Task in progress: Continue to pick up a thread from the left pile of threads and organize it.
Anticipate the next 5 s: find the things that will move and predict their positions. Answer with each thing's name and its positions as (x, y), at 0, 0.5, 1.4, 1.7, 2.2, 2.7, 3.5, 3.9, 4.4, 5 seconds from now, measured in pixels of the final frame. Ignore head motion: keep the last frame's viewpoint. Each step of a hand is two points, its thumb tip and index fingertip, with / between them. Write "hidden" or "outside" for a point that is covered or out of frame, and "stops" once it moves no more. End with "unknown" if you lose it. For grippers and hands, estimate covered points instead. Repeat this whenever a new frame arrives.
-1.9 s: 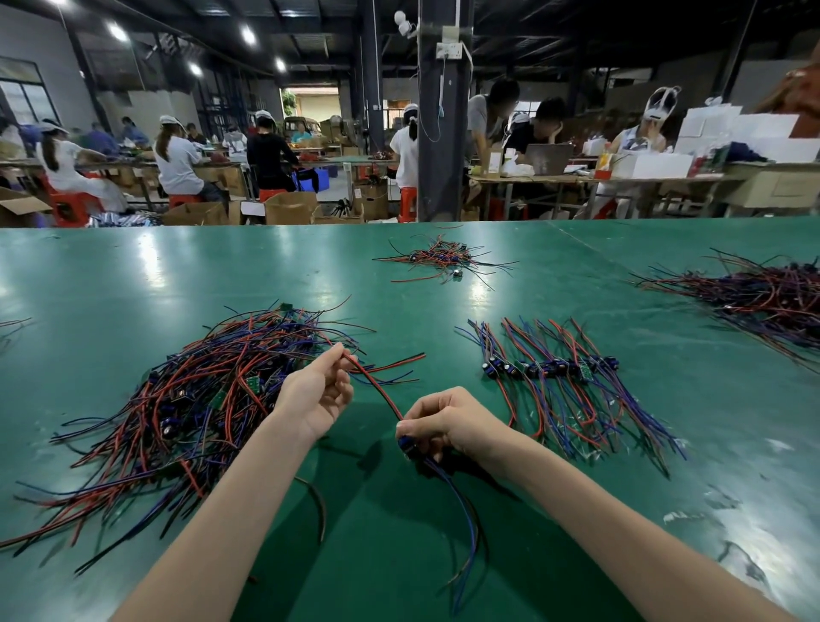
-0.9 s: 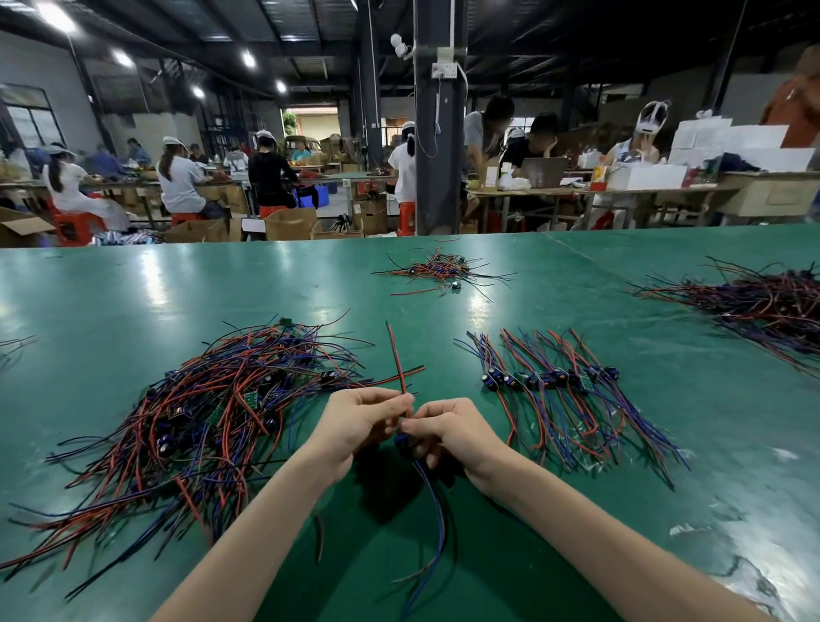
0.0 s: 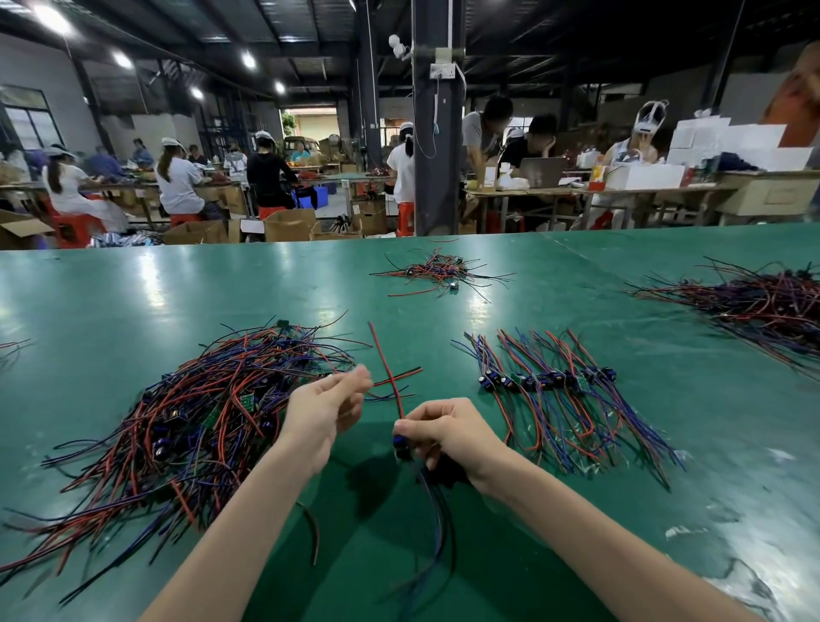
red, black and blue wire harness with small connector: (402, 445) (417, 411) (387, 393) (363, 386) (354, 383) (352, 385) (365, 376) (377, 377) (389, 384) (335, 375)
left hand: (366, 371)/(370, 378) (425, 424)/(427, 419) (402, 405)/(398, 394) (379, 394)/(370, 385) (371, 392)/(364, 382) (367, 389)/(362, 384) (376, 383)/(380, 383) (390, 387)/(390, 384) (402, 399)/(402, 389) (351, 382)/(344, 377)
right hand: (391, 428)/(403, 435) (409, 396)/(413, 403) (392, 438)/(399, 439) (381, 462)/(386, 462) (390, 495)/(380, 490) (393, 491)/(377, 489) (432, 488)/(430, 487) (430, 397)/(419, 454) (401, 428)/(404, 432) (390, 484)/(397, 481)

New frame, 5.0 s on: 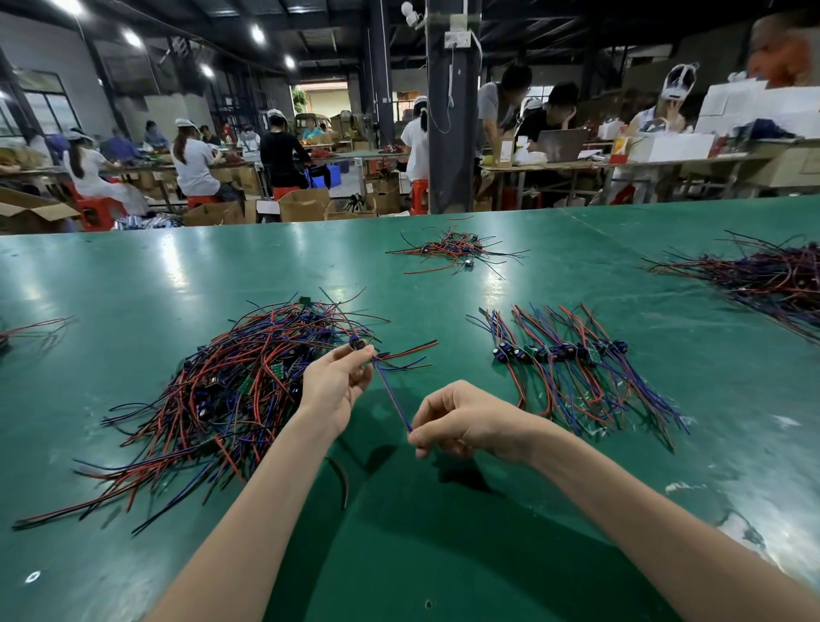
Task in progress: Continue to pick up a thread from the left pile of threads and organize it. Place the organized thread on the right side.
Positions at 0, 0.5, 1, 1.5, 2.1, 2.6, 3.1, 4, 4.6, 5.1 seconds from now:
red, black and blue wire harness with small connector: (359, 345) (388, 351) (439, 340) (581, 345) (586, 347) hidden hidden hidden hidden hidden
red, black and blue wire harness with small connector: hidden hidden hidden hidden hidden (310, 360) (313, 359) (453, 388) (432, 388) (424, 389)
left hand: (373, 352)/(366, 347) (402, 361)/(399, 355) (434, 372)/(435, 362) (424, 362)/(427, 387) (347, 358)/(337, 358) (325, 376)/(318, 354) (337, 360)/(333, 361) (453, 406)/(448, 405) (425, 370)/(419, 393) (427, 368)/(424, 376)
right hand: (412, 442)/(418, 439) (411, 393)/(426, 422) (450, 366)/(455, 373) (587, 356)/(587, 360) (594, 358)/(591, 360) (530, 336)/(531, 335) (451, 379)/(448, 383) (446, 359)/(435, 367) (432, 386)/(432, 380) (427, 393)/(421, 388)

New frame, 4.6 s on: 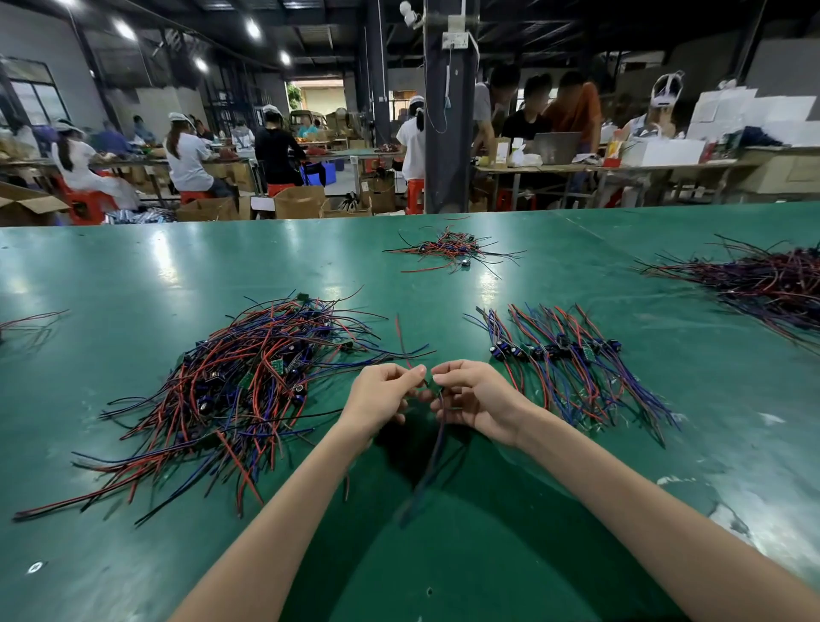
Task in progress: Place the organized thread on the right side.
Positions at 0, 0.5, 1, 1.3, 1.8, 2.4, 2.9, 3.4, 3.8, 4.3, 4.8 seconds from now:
red, black and blue wire harness with small connector: (432, 383) (424, 385) (422, 382) (429, 383) (428, 398) (424, 397) (431, 405) (435, 400) (430, 406) (427, 415) (424, 414)
left hand: (425, 366)/(419, 388) (427, 364)/(424, 371) (419, 364)/(426, 363) (424, 361)/(428, 359) (429, 365)/(431, 363) (428, 365)/(427, 366) (431, 370)/(428, 380) (406, 349)/(406, 361) (375, 339)/(381, 353) (368, 335)/(372, 345) (360, 334)/(364, 340)
right hand: (432, 382)/(432, 376) (427, 388)/(422, 383) (413, 387)/(416, 391) (420, 364)/(411, 385) (415, 387)/(434, 391) (418, 383)/(423, 395) (426, 390)/(434, 398) (430, 389)/(440, 397) (425, 397)/(434, 406) (420, 406)/(430, 417) (417, 404)/(428, 415)

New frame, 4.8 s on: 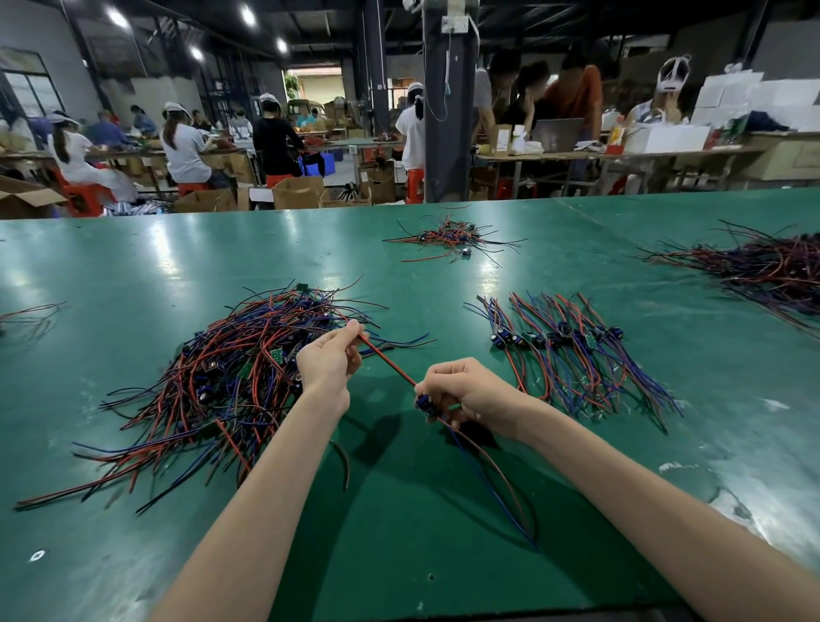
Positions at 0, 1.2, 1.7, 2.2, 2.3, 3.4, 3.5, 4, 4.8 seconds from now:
red, black and blue wire harness with small connector: (424, 403) (413, 372) (418, 366) (412, 355) (415, 355) (374, 339) (372, 336) (366, 334) (375, 340)
left hand: (359, 323)/(363, 328) (412, 344)/(414, 352) (422, 349)/(433, 357) (427, 356)/(429, 357) (430, 367)/(434, 350) (390, 350)/(385, 340) (386, 348)/(378, 338) (380, 344)/(368, 334) (389, 349)/(377, 336)
right hand: (416, 392)/(428, 404) (414, 372)/(413, 382) (420, 380)/(421, 374) (421, 389)/(424, 387) (424, 387)/(425, 385) (405, 409)/(408, 412) (402, 412)/(405, 415) (401, 424)/(412, 425) (412, 431)/(412, 434)

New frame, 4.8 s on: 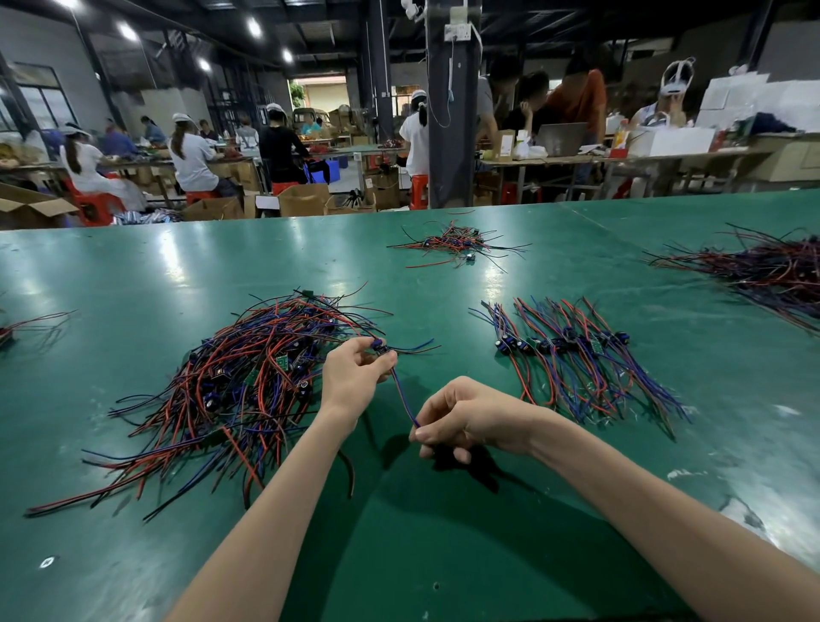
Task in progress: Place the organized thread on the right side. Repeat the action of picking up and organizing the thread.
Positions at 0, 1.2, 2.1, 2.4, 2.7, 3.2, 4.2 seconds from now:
red, black and blue wire harness with small connector: (379, 346) (385, 346) (391, 346) (404, 344) (435, 338) (569, 335) hidden
left hand: (393, 355)/(381, 343) (402, 354)/(395, 348) (408, 356)/(401, 344) (418, 355)/(416, 343) (432, 355)/(430, 343) (408, 363)/(403, 345) (297, 373)/(287, 358)
right hand: (416, 438)/(417, 441) (411, 399)/(423, 408) (419, 423)/(413, 428) (412, 390)/(418, 405) (439, 360)/(442, 371) (577, 350)/(581, 357) (470, 361)/(459, 341)

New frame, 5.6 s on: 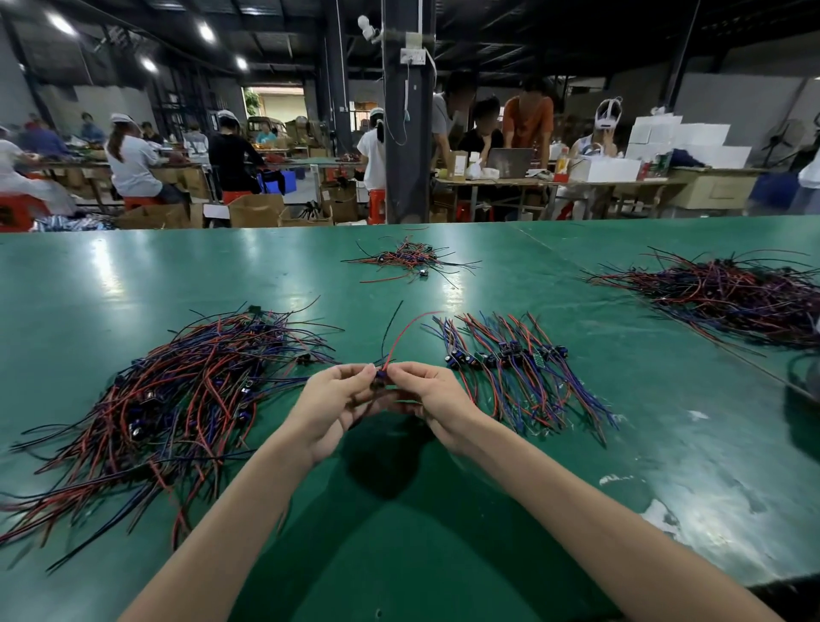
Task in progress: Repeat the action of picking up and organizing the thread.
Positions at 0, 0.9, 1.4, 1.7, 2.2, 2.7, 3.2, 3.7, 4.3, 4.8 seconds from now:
red, black and blue wire harness with small connector: (382, 376) (392, 391) (378, 414) (378, 415) (378, 421) (387, 425) (382, 431) (372, 441) (375, 428) (378, 421)
left hand: (375, 369)/(378, 371) (381, 383)/(390, 387) (383, 381)/(381, 385) (383, 380)/(379, 385) (348, 366)/(345, 375) (318, 354)/(318, 364) (310, 354)/(313, 366) (314, 360)/(316, 369) (334, 345)/(341, 358) (386, 386)/(382, 392)
right hand: (384, 370)/(376, 374) (386, 378)/(395, 386) (372, 404)/(374, 407) (370, 403)/(379, 407) (366, 412)/(374, 420) (375, 415)/(384, 423) (370, 422)/(381, 429) (359, 432)/(370, 435) (363, 417)/(370, 424) (370, 410)/(381, 416)

